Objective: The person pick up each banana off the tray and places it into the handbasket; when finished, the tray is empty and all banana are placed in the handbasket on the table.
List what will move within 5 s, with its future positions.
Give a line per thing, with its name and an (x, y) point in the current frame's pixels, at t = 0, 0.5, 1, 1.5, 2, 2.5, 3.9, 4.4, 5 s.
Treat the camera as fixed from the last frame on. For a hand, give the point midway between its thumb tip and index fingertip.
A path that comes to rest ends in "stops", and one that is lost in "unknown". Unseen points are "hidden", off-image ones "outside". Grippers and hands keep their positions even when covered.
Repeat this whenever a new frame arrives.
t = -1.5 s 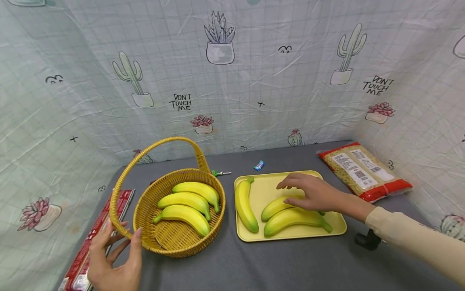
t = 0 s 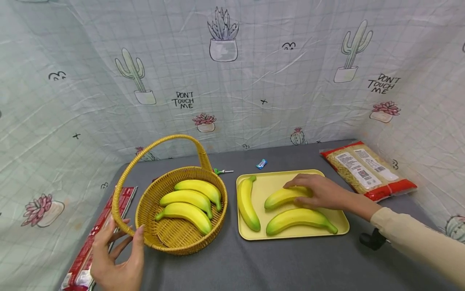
yellow banana: (292, 194) (290, 185) (285, 180) (280, 176) (261, 171) (237, 168) (186, 185) (179, 185) (180, 189)
right hand: (288, 196) (287, 187) (284, 180) (277, 178) (258, 173) (234, 170) (186, 186) (175, 186) (175, 188)

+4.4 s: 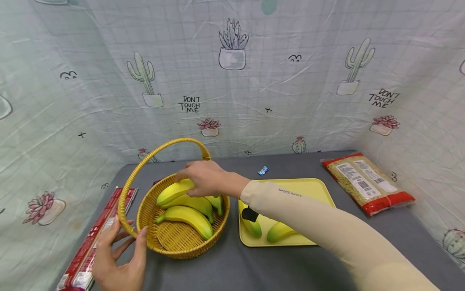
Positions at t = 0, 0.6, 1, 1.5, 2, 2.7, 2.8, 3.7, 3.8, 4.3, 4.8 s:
right hand: (179, 188) (178, 190) (183, 186) (181, 186) (189, 189) (206, 187) (209, 185) (259, 185) (262, 187) (279, 193) (287, 215)

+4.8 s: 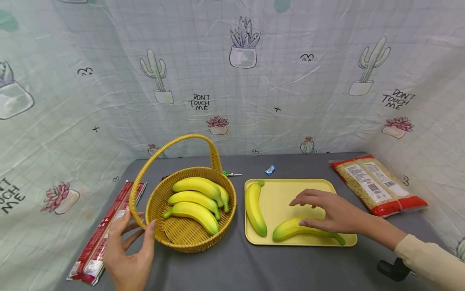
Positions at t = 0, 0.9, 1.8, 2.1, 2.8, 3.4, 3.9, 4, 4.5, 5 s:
yellow banana: (306, 227) (307, 224) (299, 208) (293, 204) (271, 190) (243, 180) (215, 182) (211, 182) (194, 184) (184, 187)
right hand: (294, 215) (298, 227) (292, 211) (285, 205) (263, 194) (236, 184) (209, 184) (207, 186) (188, 187) (178, 189)

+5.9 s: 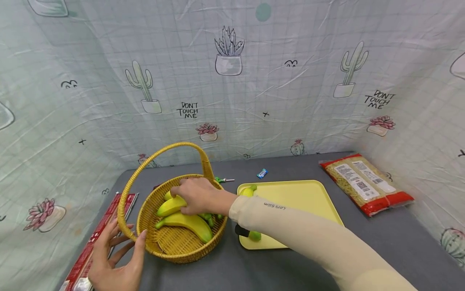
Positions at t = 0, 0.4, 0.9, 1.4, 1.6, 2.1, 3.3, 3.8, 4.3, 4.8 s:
right hand: (175, 203) (175, 206) (173, 206) (177, 209) (180, 209) (194, 207) (229, 198) (239, 199) (245, 201) (244, 201)

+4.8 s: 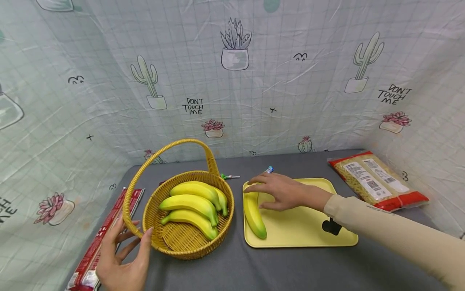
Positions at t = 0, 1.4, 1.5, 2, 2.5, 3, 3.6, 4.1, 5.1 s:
yellow banana: (251, 210) (258, 214) (258, 213) (260, 211) (256, 209) (249, 208) (225, 214) (198, 211) (179, 195)
right hand: (250, 200) (257, 211) (258, 211) (261, 209) (256, 206) (250, 203) (226, 204) (202, 202) (184, 191)

